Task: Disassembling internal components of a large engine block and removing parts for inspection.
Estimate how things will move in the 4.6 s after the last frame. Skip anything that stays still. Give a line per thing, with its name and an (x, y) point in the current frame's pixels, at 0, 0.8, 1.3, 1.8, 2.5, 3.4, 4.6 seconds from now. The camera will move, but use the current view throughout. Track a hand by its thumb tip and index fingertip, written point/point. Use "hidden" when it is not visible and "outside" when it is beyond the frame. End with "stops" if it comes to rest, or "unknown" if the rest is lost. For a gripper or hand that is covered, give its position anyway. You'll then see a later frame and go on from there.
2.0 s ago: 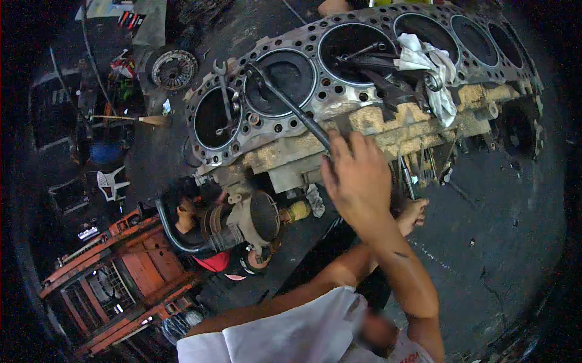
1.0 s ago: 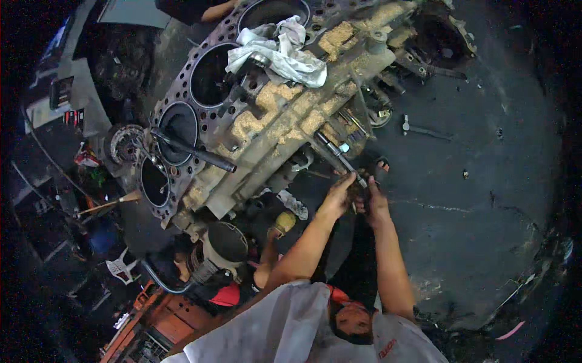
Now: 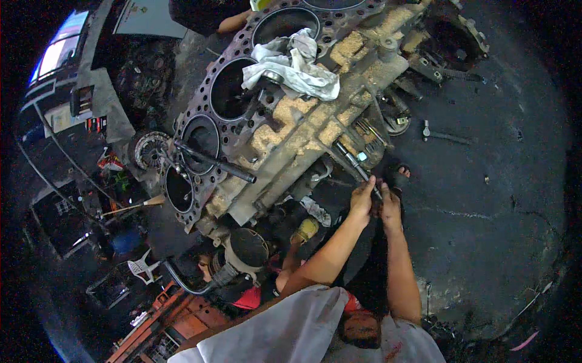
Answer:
left hand: (371, 176)/(376, 182) (371, 177)/(377, 181) (373, 179)/(377, 182) (372, 180)/(375, 182) (370, 179)/(374, 181) (308, 182)/(314, 181) (362, 189)/(363, 192)
right hand: (384, 187)/(378, 191) (389, 189)/(382, 191) (383, 190)/(382, 188) (382, 191)/(384, 188) (378, 191)/(379, 185) (378, 184)/(372, 187) (372, 190)/(379, 183)

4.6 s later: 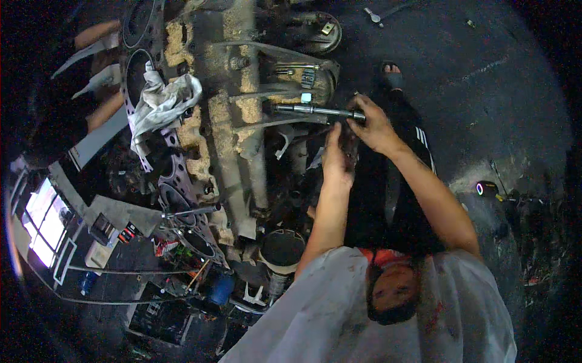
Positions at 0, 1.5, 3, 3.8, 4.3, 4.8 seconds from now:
chrome socket with extension bar: (322, 112) (322, 110) (320, 109) (401, 115) (399, 108) (399, 82)
left hand: (337, 126)/(344, 128) (334, 111)/(344, 106) (321, 123)/(282, 115) (339, 99)/(308, 81) (342, 86)/(313, 76) (323, 79)/(306, 73)
right hand: (352, 118)/(354, 106) (361, 125)/(360, 112) (352, 116)/(357, 110) (414, 140)/(417, 132) (415, 134)/(416, 132) (419, 109)/(421, 107)

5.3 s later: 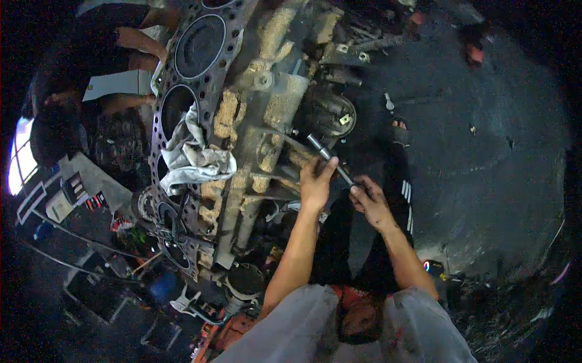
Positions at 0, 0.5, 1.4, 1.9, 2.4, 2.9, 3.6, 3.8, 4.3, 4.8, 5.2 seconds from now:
black breaker bar: (189, 239) (189, 239) (189, 239) (189, 239) (189, 239) (189, 239) (176, 254) (223, 292) (371, 142) (371, 126) (372, 132)
chrome socket with extension bar: (333, 162) (345, 90) (332, 76) (333, 72) (333, 72) (336, 68) (344, 73) stops
left hand: (336, 158)/(330, 158) (350, 88)/(338, 93) (337, 75)/(328, 80) (327, 56)/(333, 69) (351, 88)/(342, 91) (168, 249)/(166, 254) (209, 271)/(207, 267) (255, 286)/(240, 282) (356, 172)/(348, 164) (364, 149)/(356, 145) (367, 158)/(357, 150)
right hand: (353, 187)/(352, 184) (365, 111)/(363, 118) (354, 96)/(356, 97) (357, 89)/(358, 98) (359, 87)/(362, 87) (365, 77)/(368, 68) (350, 164)/(350, 157) (352, 152)/(348, 158) (399, 115)/(395, 113) (387, 98)/(388, 100) (386, 107)/(386, 109)

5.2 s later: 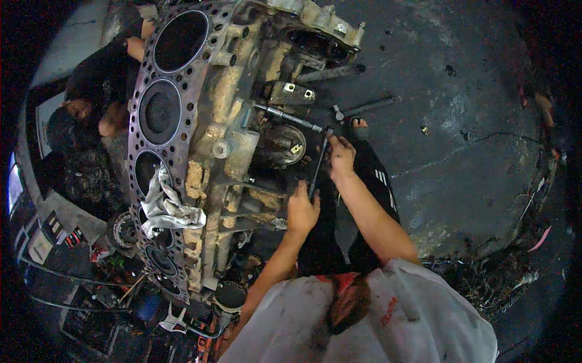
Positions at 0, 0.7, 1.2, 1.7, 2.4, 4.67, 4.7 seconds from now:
left hand: (315, 191)/(306, 184) (312, 193)/(302, 180) (315, 174)/(306, 174) (314, 174)/(305, 173) (314, 174)/(307, 174) stops
right hand: (331, 137)/(332, 139) (328, 134)/(330, 135) (325, 111)/(321, 116) (331, 112)/(323, 117) (333, 113)/(325, 118) (322, 110)/(320, 116) (323, 110)/(320, 117)

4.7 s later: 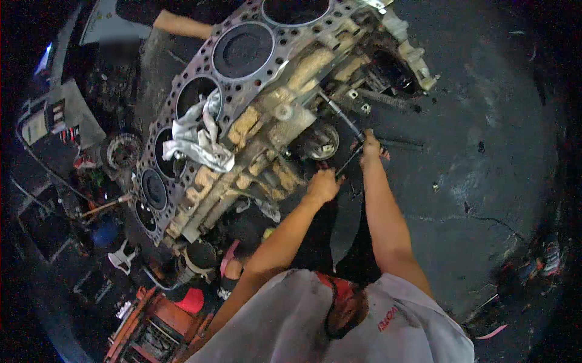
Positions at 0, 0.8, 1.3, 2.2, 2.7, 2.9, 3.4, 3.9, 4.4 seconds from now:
black breaker bar: (346, 163) (341, 164) (349, 167) (340, 180) (344, 184) (366, 183) (403, 142) (400, 130) (402, 128)
chrome socket with extension bar: (341, 113) (336, 121) (345, 120) (339, 116) (368, 128) (375, 135) (351, 131) (342, 115) (341, 112)
left hand: (342, 177)/(333, 177) (329, 179)/(325, 180) (344, 180)/(335, 178) (362, 131)/(352, 141) (380, 149)/(370, 155) (395, 163)/(389, 166) (375, 139)/(378, 135) (355, 121)/(361, 133) (350, 116)/(362, 129)
right hand: (369, 127)/(363, 132) (360, 132)/(353, 133) (366, 132)/(363, 135) (380, 141)/(372, 148) (404, 171)/(400, 165) (407, 169)/(401, 162) (411, 147)/(406, 135) (415, 129)/(409, 121) (412, 129)/(407, 116)

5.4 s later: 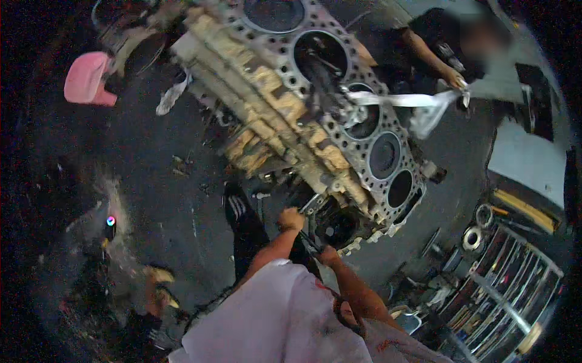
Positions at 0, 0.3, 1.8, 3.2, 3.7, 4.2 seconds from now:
black breaker bar: (313, 244) (316, 244) (276, 241) hidden (329, 241) (335, 238)
chrome socket with extension bar: (307, 207) (311, 207) (278, 207) (285, 211) (309, 200) (316, 195)
left hand: (301, 215)/(294, 214) (307, 215)/(300, 214) (278, 216)/(274, 222) (280, 224)/(277, 219) (306, 206)/(303, 196) (306, 199)/(305, 194)
right hand: (314, 254)/(320, 252) (314, 250)/(320, 250) (271, 248)/(277, 236) (317, 253)/(324, 252) (340, 241)/(346, 239) (340, 240)/(346, 238)

